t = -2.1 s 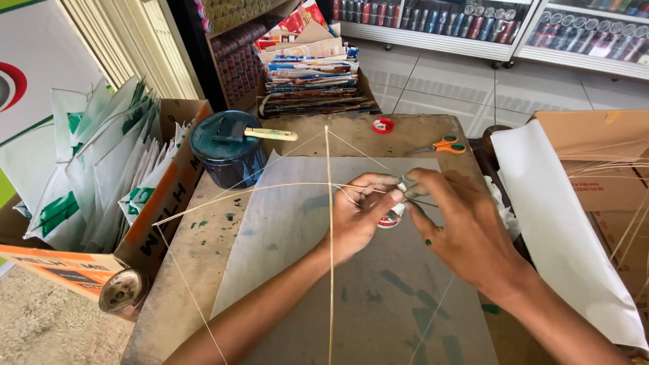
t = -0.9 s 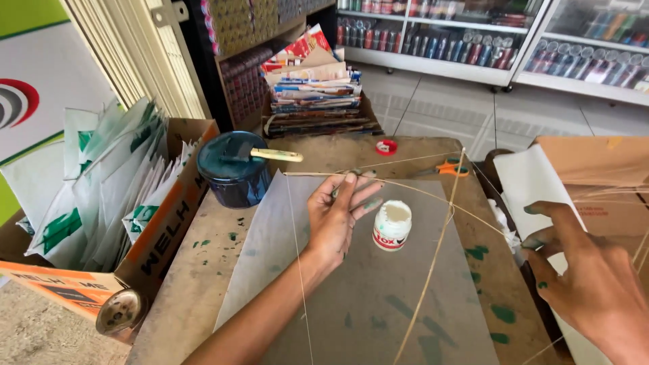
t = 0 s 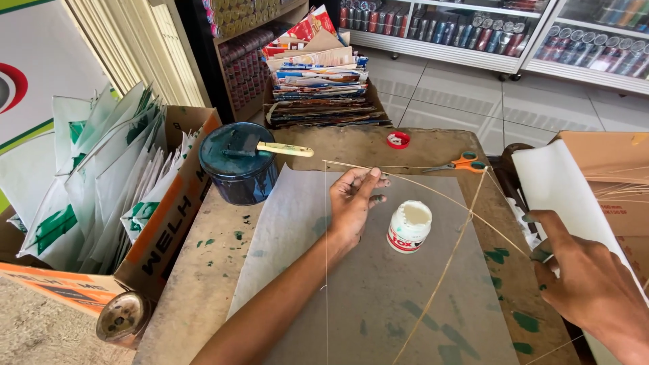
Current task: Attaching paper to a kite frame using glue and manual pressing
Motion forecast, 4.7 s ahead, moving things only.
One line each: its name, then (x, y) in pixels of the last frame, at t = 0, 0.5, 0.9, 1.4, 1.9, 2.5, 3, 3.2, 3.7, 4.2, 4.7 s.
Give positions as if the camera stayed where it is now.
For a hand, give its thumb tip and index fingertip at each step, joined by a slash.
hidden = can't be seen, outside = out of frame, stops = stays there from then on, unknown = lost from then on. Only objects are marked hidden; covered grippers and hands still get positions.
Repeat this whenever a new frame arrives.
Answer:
bamboo and string kite frame: (471, 212) (465, 211) (459, 208) (477, 224) (489, 234) (481, 237) (478, 238) (479, 240) (475, 243) stops
left hand: (377, 172)/(376, 175) (374, 170)/(376, 169) (371, 166)/(371, 168) (384, 181)/(379, 176) (341, 164)/(345, 156) (342, 161)/(344, 160) stops
right hand: (552, 272)/(530, 220) (482, 213)/(463, 165) (428, 193)/(417, 154) (449, 200)/(432, 160) (455, 208)/(442, 165) (446, 212)/(434, 174) (446, 211)/(434, 172) (445, 212)/(433, 174) (409, 250)/(411, 225) (400, 248)/(411, 233) (397, 245)/(413, 234)

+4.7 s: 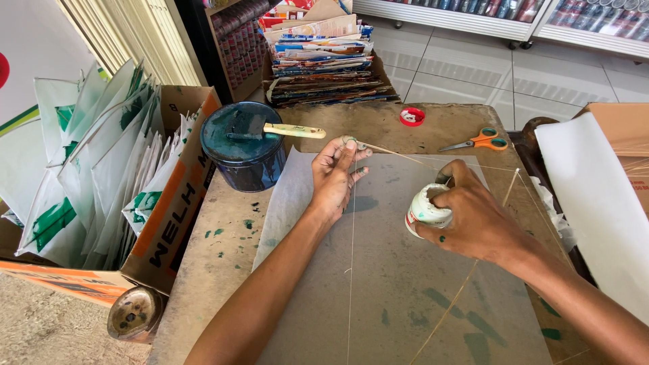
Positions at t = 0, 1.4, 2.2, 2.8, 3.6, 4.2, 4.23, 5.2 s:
bamboo and string kite frame: (494, 223) (504, 213) (496, 231) stops
right hand: (415, 229)/(431, 217) (439, 163)/(419, 139) (387, 154)/(369, 138) (387, 156)/(368, 139) (396, 153)/(370, 143) (398, 150)/(373, 137) (399, 151)/(374, 137) (393, 146)/(370, 142)

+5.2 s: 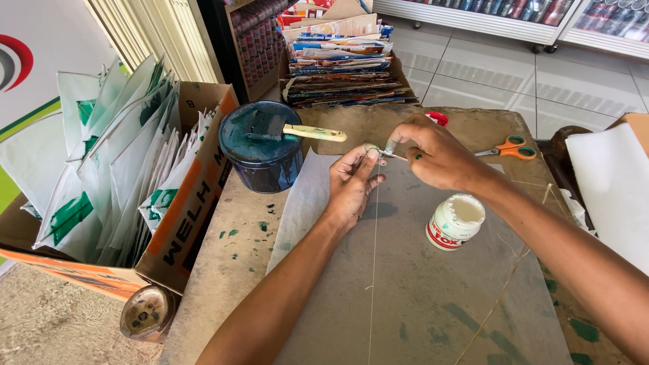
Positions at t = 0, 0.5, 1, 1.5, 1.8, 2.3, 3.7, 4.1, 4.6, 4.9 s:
right hand: (415, 153)/(391, 148) (419, 156)/(390, 147) (418, 157)/(390, 147) (415, 159)/(390, 146) (425, 165)/(400, 152) (420, 175)/(394, 159) (411, 171)/(382, 153) (420, 171)/(391, 151) (427, 173)/(401, 155) (424, 174)/(398, 157)

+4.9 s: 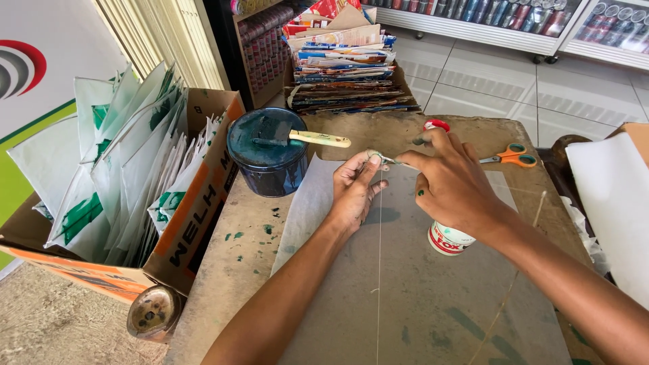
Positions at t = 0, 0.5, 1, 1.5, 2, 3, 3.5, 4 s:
bamboo and string kite frame: (523, 257) (522, 255) (523, 255) (533, 237) (529, 230) (591, 222) (452, 199) (420, 195)
left hand: (378, 157)/(380, 154) (377, 156)/(380, 153) (377, 157)/(379, 154) (377, 157)/(379, 158) (374, 152)/(375, 154) (467, 201)/(462, 171) (452, 200)/(452, 200) (419, 191)/(417, 195)
right hand: (427, 180)/(401, 163) (414, 178)/(385, 156) (424, 176)/(399, 157) (464, 170)/(442, 133) (516, 217)/(507, 178) (545, 197)/(547, 127) (425, 177)/(406, 108) (392, 181)/(365, 118)

